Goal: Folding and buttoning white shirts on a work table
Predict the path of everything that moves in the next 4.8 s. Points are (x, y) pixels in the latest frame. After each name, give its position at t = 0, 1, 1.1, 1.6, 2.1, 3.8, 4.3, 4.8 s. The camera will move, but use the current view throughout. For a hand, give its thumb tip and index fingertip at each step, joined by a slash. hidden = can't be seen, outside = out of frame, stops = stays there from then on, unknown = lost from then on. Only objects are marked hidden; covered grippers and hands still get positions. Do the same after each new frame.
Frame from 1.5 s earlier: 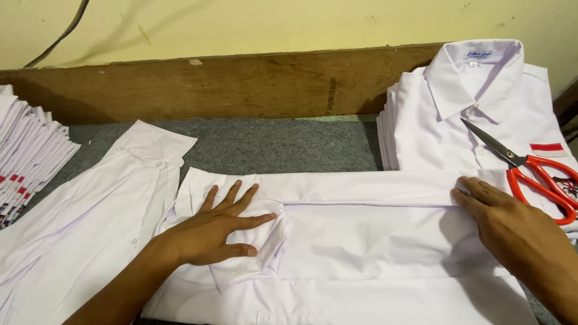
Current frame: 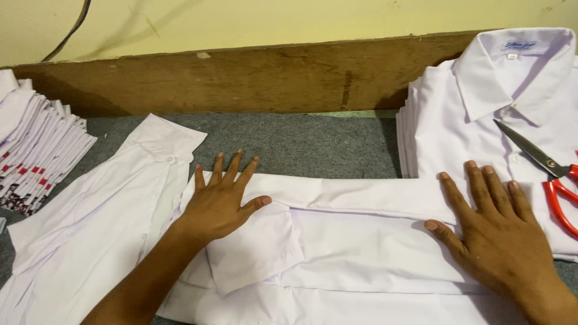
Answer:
white short-sleeved shirt with badge: (348, 255) (355, 264) (356, 265) (358, 252) (365, 223) (338, 269) (332, 261) (345, 264)
left hand: (268, 198)/(255, 158) (205, 259)/(175, 214) (184, 245)/(163, 221) (182, 197)/(181, 186) (376, 242)/(372, 219) unknown
right hand: (429, 230)/(443, 175) (466, 207)/(466, 174) (489, 184)/(480, 165) (526, 191)/(538, 187) (526, 214)/(538, 198) outside outside outside/(517, 322)

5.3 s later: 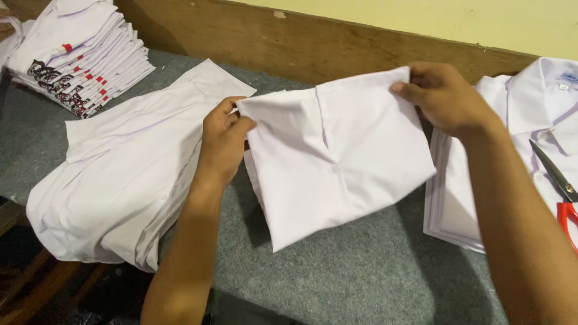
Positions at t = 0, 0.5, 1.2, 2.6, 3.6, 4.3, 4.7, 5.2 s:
white short-sleeved shirt with badge: (336, 153) (310, 141) (307, 131) (312, 161) (315, 163) (314, 160) stops
left hand: (254, 120)/(258, 108) (239, 109)/(237, 108) (251, 134)/(260, 138) (277, 231)/(276, 227) (275, 101)/(272, 99) (273, 104)/(273, 101) (272, 103)/(273, 101) (271, 97)/(271, 97)
right hand: (393, 88)/(396, 94) (337, 86)/(339, 85) (396, 117)/(393, 124) (379, 173)/(384, 164) (297, 117)/(296, 114) (319, 90)/(314, 87) (331, 65)/(335, 60) (313, 72)/(315, 70)

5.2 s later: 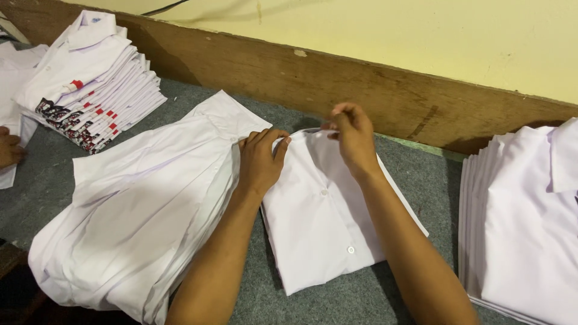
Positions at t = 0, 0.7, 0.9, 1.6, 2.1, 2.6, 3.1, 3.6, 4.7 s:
left hand: (288, 140)/(287, 139) (260, 152)/(250, 153) (256, 151)/(249, 149) (248, 137)/(231, 130) (296, 293)/(296, 273) (298, 285)/(291, 285) (294, 311)/(295, 282) outside/(295, 292) (300, 218)/(288, 180)
right hand: (332, 114)/(334, 110) (343, 132)/(349, 127) (360, 140)/(366, 137) (317, 177)/(316, 156) (295, 267)/(288, 228) (290, 267)/(285, 226) (291, 267)/(289, 221) (291, 268)/(281, 227) (314, 269)/(318, 225)

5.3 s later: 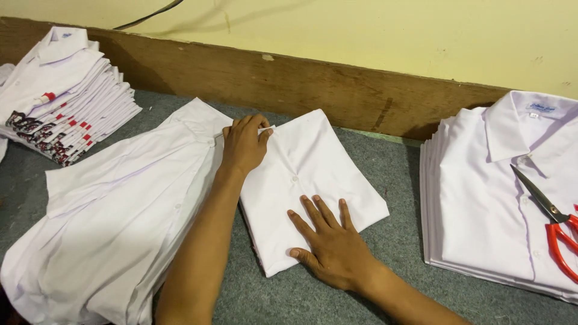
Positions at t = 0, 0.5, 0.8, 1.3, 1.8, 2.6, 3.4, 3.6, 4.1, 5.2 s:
left hand: (268, 131)/(265, 132) (271, 131)/(269, 132) (272, 134)/(264, 133) (328, 162)/(325, 142) (328, 160)/(326, 142) (299, 141)/(293, 116) (305, 145)/(301, 121) (325, 229)/(319, 190) (300, 302)/(297, 251) (250, 266)/(249, 235)
right hand: (289, 252)/(289, 212) (289, 253)/(288, 212) (288, 253)/(288, 212) (369, 192)/(371, 182) (382, 200)/(378, 203) (369, 202)/(377, 194) (315, 237)/(321, 196) (317, 238)/(320, 195) (323, 234)/(321, 198) (326, 231)/(321, 197)

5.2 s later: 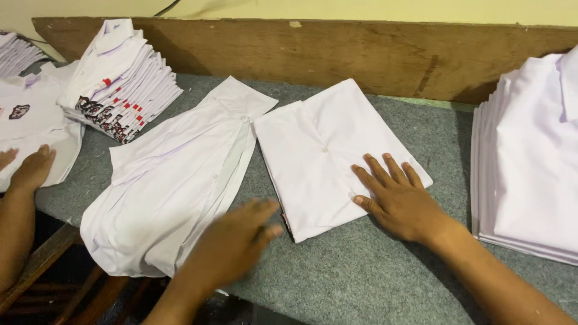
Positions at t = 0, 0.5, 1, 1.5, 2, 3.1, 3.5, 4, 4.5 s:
left hand: (279, 229)/(279, 201) (298, 120)/(289, 103) (274, 111)/(269, 99) (266, 124)/(266, 113) (266, 124)/(265, 111) (263, 121)/(254, 114) (265, 124)/(258, 120) (268, 124)/(259, 108) (272, 131)/(255, 119)
right hand: (357, 199)/(354, 166) (304, 231)/(306, 191) (318, 144)/(317, 136) (306, 114)/(310, 113) (314, 93)/(313, 100) (302, 115)/(311, 102) (296, 127)/(306, 111) (255, 172)/(270, 135) (264, 173)/(279, 145)

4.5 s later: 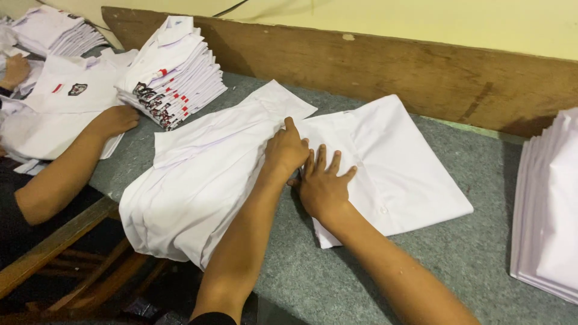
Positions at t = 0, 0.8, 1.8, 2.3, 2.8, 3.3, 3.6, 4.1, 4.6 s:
white short-sleeved shirt with badge: (377, 172) (383, 169) (369, 186) (368, 181) stops
left hand: (305, 138)/(290, 124) (300, 118)/(296, 115) (317, 130)/(326, 136) (316, 141)/(299, 117) (348, 149)/(353, 141) (354, 144)/(363, 137) (358, 142)/(362, 135) (348, 145)/(353, 140) (353, 129)/(352, 133)
right hand: (295, 178)/(312, 153) (321, 176)/(324, 141) (417, 156)/(406, 158) (418, 160)/(429, 147) (387, 147)/(386, 130) (366, 151)/(367, 140) (366, 149)/(370, 138) (372, 147)/(368, 140) (363, 143)/(364, 137)

